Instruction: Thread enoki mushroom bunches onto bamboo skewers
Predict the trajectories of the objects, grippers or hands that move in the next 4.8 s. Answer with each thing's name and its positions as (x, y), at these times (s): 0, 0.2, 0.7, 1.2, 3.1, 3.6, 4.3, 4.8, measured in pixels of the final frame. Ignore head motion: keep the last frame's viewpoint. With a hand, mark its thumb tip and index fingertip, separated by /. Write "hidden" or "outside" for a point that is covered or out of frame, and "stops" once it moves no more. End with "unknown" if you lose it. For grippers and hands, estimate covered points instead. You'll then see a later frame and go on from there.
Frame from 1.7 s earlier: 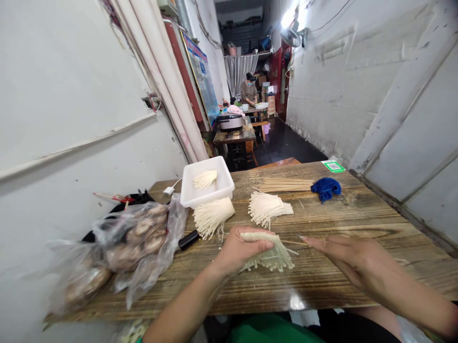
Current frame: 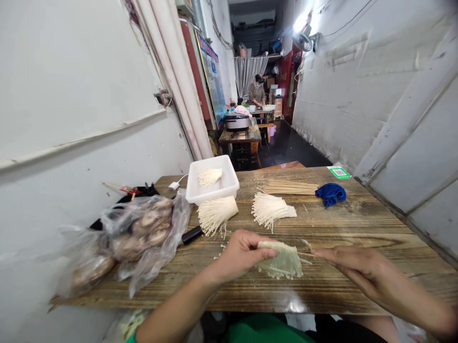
enoki mushroom bunch: (281, 259) (281, 260) (284, 256) (287, 257) (316, 291) (302, 304) (296, 296) (292, 288)
bamboo skewer: (306, 253) (305, 255) (310, 254) (315, 258) (377, 321) (330, 310) (325, 303) (323, 297)
left hand: (279, 253)/(284, 247) (280, 255)/(285, 249) (273, 250)/(276, 240) (276, 251)/(277, 240) (305, 271)/(295, 266) (295, 287)/(290, 284) (290, 297)/(290, 274) (283, 284)/(282, 264)
right hand: (335, 263)/(310, 252) (335, 263)/(308, 253) (339, 264)/(312, 254) (340, 268)/(315, 257) (397, 338)/(365, 310) (357, 331)/(332, 308) (336, 320)/(316, 299) (332, 312)/(316, 295)

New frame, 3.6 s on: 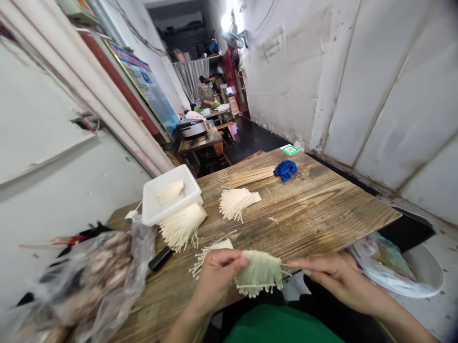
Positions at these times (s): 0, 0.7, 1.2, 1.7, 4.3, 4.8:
enoki mushroom bunch: (258, 272) (250, 266) (250, 261) (231, 229) (262, 326) (261, 325)
bamboo skewer: (283, 265) (280, 260) (279, 255) (230, 251) hidden hidden
left hand: (249, 260)/(249, 259) (243, 271)/(243, 250) (236, 262)/(235, 245) (196, 236)/(215, 216) (242, 339)/(240, 322) (246, 338)/(243, 319)
right hand: (303, 271)/(285, 263) (287, 270)/(273, 261) (284, 266)/(271, 259) (237, 268)/(230, 251) unknown

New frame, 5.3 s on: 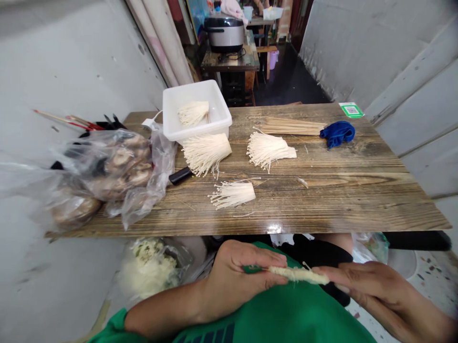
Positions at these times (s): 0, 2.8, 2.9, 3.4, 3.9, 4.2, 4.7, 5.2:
enoki mushroom bunch: (298, 274) (193, 110) stops
bamboo skewer: (329, 279) (207, 119) (207, 119) (207, 119) (207, 119) hidden hidden hidden
bamboo skewer: hidden hidden hidden hidden (271, 79) (321, 147) (322, 166) (327, 168)

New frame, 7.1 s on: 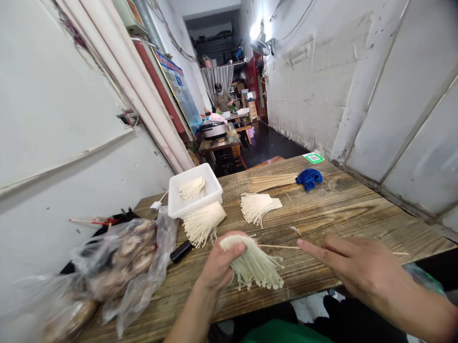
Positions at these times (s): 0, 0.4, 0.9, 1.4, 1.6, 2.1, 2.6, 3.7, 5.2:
enoki mushroom bunch: (252, 262) (253, 261) (254, 260) (255, 258) (256, 257) (257, 260) (261, 261) (266, 259) (272, 267)
bamboo skewer: (315, 250) (317, 250) (321, 250) (326, 253) (326, 251) (325, 251) (318, 249) (303, 246) (296, 251)
left hand: (245, 245)/(245, 238) (247, 246)/(248, 240) (254, 250)/(251, 243) (260, 252)/(257, 243) (262, 252)/(259, 244) (264, 254)/(263, 247) (269, 257)/(267, 249) (274, 261)/(271, 240) (273, 267)/(275, 254)
right hand: (332, 257)/(297, 242) (335, 257)/(299, 242) (337, 258)/(303, 243) (344, 262)/(306, 245) (346, 263)/(307, 244) (339, 258)/(304, 244) (333, 255)/(301, 246) (315, 250)/(290, 246) (315, 256)/(291, 252)

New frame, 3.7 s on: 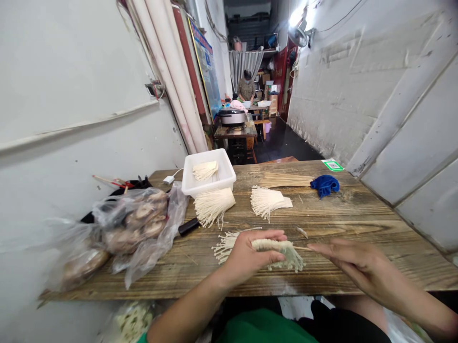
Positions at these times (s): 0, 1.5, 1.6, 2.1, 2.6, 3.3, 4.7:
enoki mushroom bunch: (279, 253) (288, 262) (290, 264) (289, 256) (287, 260) (291, 245) (289, 188)
bamboo skewer: (318, 250) (311, 253) (311, 255) (314, 247) (315, 248) (313, 241) (300, 202)
left hand: (286, 257)/(285, 236) (287, 262)/(290, 251) (289, 263)/(292, 251) (279, 250)/(283, 238) (283, 250)/(288, 240) (281, 246)/(276, 217) (268, 177)/(263, 172)
right hand: (330, 256)/(305, 247) (332, 261)/(306, 252) (329, 261)/(304, 250) (335, 255)/(311, 246) (335, 254)/(310, 247) (322, 244)/(310, 242) (306, 215)/(291, 210)

